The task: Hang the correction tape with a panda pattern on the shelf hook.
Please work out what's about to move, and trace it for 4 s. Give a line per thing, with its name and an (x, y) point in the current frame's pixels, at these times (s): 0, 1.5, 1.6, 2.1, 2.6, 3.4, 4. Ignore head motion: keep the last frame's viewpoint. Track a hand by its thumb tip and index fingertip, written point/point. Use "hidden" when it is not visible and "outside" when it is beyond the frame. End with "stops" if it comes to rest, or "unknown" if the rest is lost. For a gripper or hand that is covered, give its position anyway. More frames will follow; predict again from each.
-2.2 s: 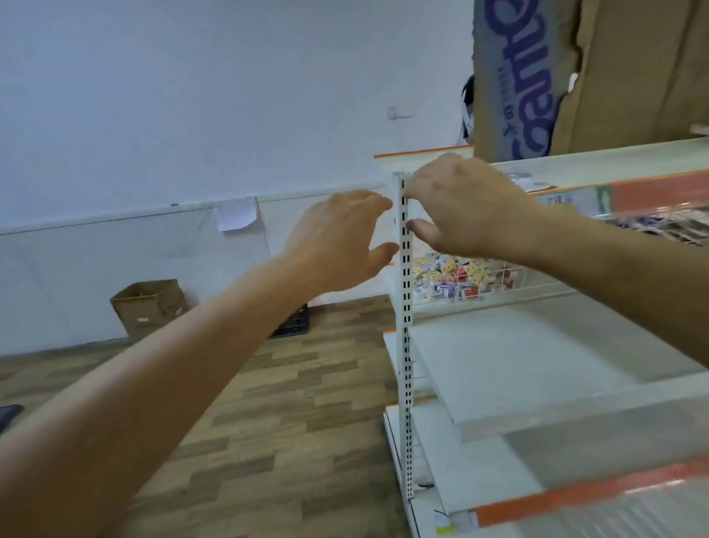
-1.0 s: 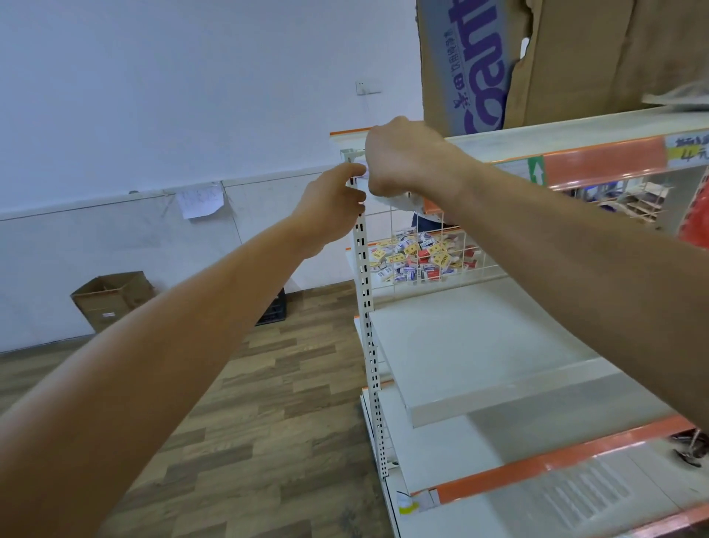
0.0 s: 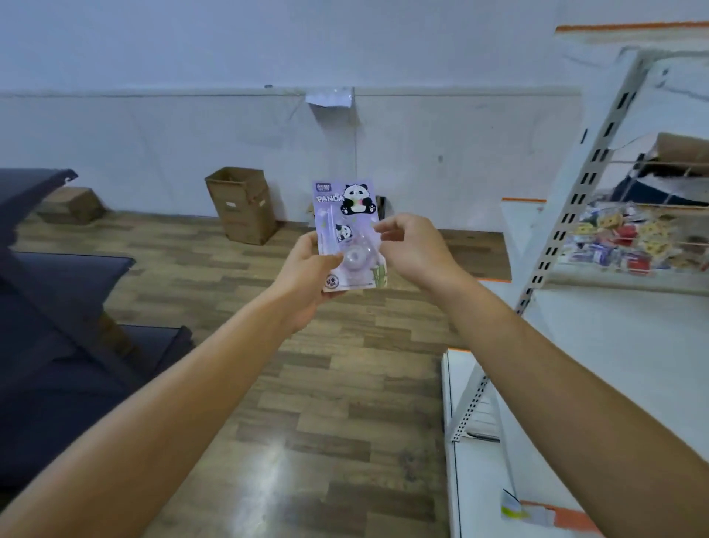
purple panda correction tape pack: (349, 235) (361, 159) (367, 157) (404, 136) (471, 128) (554, 118) (641, 127)
left hand: (339, 256)/(339, 237) (348, 173)/(352, 182) (355, 170)/(358, 179) (394, 147)/(397, 150) (454, 144)/(459, 144) (534, 124)/(540, 124) (619, 129)/(624, 131)
right hand: (383, 242)/(373, 226) (373, 165)/(369, 161) (379, 161)/(375, 159) (415, 137)/(412, 139) (484, 122)/(481, 119) (570, 113)/(568, 108) (660, 117)/(660, 111)

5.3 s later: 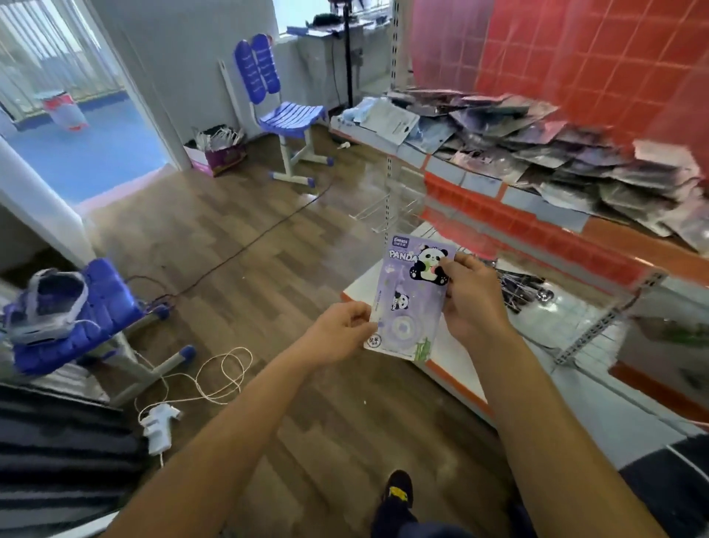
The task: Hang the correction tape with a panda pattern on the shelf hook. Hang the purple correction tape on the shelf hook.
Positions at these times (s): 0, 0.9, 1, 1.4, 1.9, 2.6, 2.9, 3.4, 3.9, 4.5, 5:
purple panda correction tape pack: (409, 298) (591, 163) (598, 153) (656, 92) outside outside outside outside outside outside outside
purple 36 correction tape pack: hidden (661, 148) (661, 148) (661, 148) (661, 148) (661, 148) (661, 148) (661, 148) (661, 148) (662, 150) (656, 123)
left hand: (384, 323)/(373, 330) (542, 206)/(560, 204) (551, 198)/(566, 196) (598, 161)/(618, 154) (703, 92)/outside outside (706, 84)/outside outside/(693, 80) outside/(685, 61) (618, 142)/(643, 142) (665, 117)/(630, 143)
right hand: (441, 260)/(434, 254) (635, 159)/(628, 154) (650, 148)/(640, 144) outside outside outside outside outside outside (689, 126)/(698, 130) (688, 129)/(708, 102)

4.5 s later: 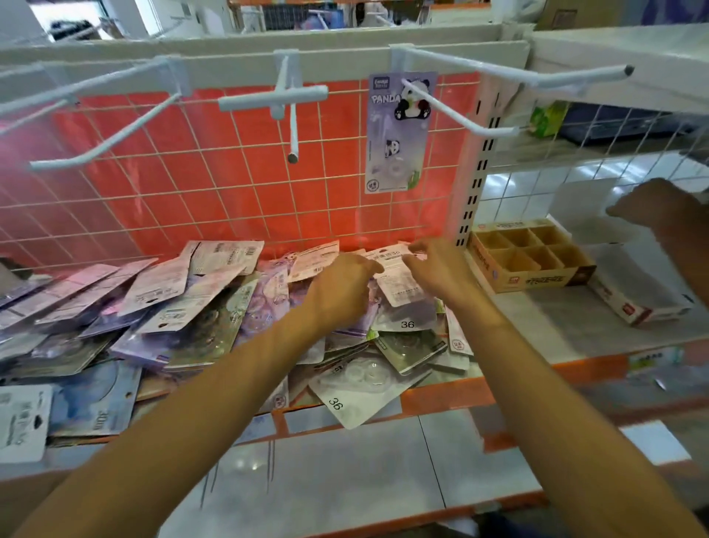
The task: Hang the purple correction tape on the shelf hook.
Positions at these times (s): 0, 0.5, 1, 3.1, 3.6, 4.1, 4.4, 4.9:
purple 36 correction tape pack: (397, 276) (382, 270) (327, 258) (305, 171) (301, 145) stops
purple panda correction tape pack: (314, 261) (314, 261) (314, 261) (314, 261) (314, 261) (314, 261) (315, 260) (317, 236)
left hand: (356, 287)/(376, 273) (389, 267)/(375, 301) (325, 272)/(350, 280) (304, 229)/(293, 209) (297, 216)/(277, 190) (319, 288)/(310, 267) (313, 286)/(303, 288) (304, 281)/(307, 269)
right hand: (405, 253)/(409, 246) (416, 272)/(413, 240) (336, 301)/(324, 289) (300, 110)/(313, 132) (314, 115)/(321, 128) (346, 262)/(328, 254) (335, 271)/(328, 262) (345, 196)/(339, 190)

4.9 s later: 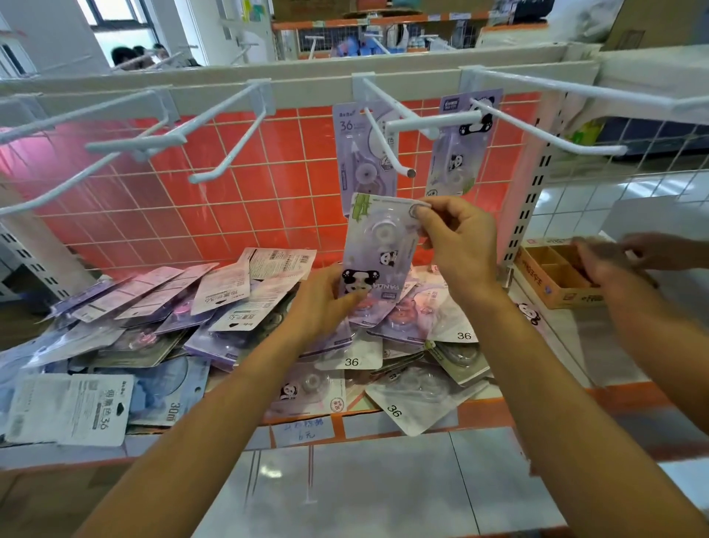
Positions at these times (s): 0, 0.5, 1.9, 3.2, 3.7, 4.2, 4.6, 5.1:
purple panda correction tape pack: (380, 246) (382, 242) (476, 248) (521, 187) (469, 149) stops
left hand: (367, 289)/(369, 277) (343, 267)/(346, 262) (433, 322)/(444, 312) (466, 239)/(470, 249) (427, 203)/(413, 226) (366, 281)/(376, 262) (366, 284)/(379, 283) (363, 276)/(375, 275)
right hand: (418, 208)/(415, 202) (443, 226)/(439, 223) (506, 190)/(493, 197) (534, 131)/(526, 146) (477, 121)/(479, 131) (410, 265)/(402, 258) (381, 279)/(387, 267) (390, 260)/(394, 271)

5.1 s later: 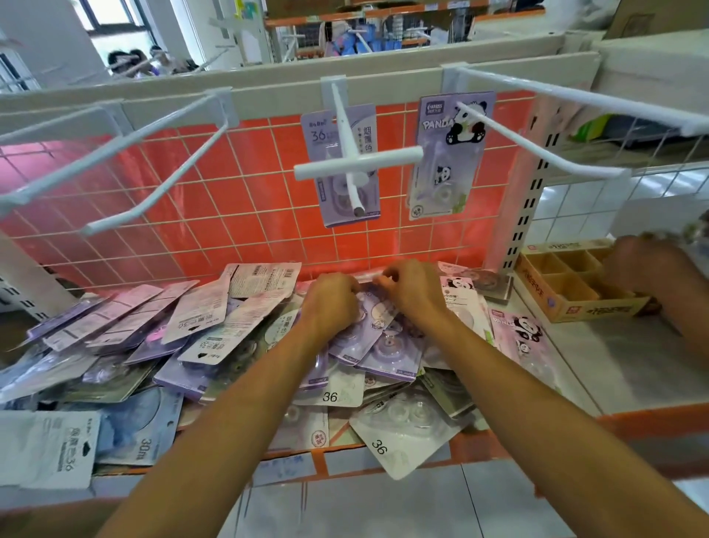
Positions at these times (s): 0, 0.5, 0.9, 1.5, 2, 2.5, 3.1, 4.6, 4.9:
purple panda correction tape pack: (370, 278) (372, 310) (366, 305) (384, 322) (397, 309) (498, 302) (695, 317) (472, 165) (452, 162)
left hand: (347, 294)/(361, 291) (363, 308)/(371, 310) (357, 337)/(363, 310) (356, 347)/(356, 324) (378, 357)/(393, 342) (427, 346)/(448, 331) (491, 336)/(518, 310) (410, 239)/(401, 255) (376, 296)/(370, 286)
right hand: (377, 275)/(381, 287) (380, 304)/(393, 316) (386, 315)/(390, 338) (400, 263)/(397, 280) (423, 233)/(412, 254) (528, 215)/(507, 242) (665, 187)/(630, 207) (464, 153)/(476, 158) (421, 267)/(421, 271)

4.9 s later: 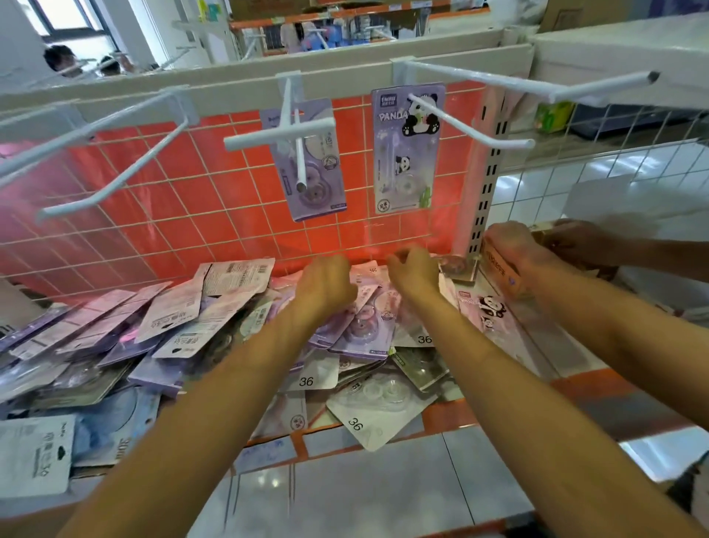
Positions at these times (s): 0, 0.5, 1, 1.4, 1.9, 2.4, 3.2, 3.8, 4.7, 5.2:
purple 36 correction tape pack: (340, 318) (346, 299) (328, 293) (321, 275) (304, 271) (306, 257) (314, 240) (309, 174) (309, 163) (309, 163)
left hand: (347, 284)/(341, 275) (347, 301)/(329, 285) (342, 311)/(311, 270) (326, 334)/(330, 315) (322, 329)/(331, 307) (315, 317)/(323, 293) (316, 314)/(321, 288) (301, 242)/(303, 254) (385, 350)/(353, 318) (387, 360)/(353, 307)
right hand: (389, 254)/(389, 258) (370, 278)/(377, 265) (367, 243)/(358, 229) (360, 207)/(351, 192) (350, 198)/(340, 186) (346, 191)/(336, 169) (342, 179)/(343, 160) (325, 132)/(327, 150) (388, 276)/(385, 269) (393, 278)/(391, 256)

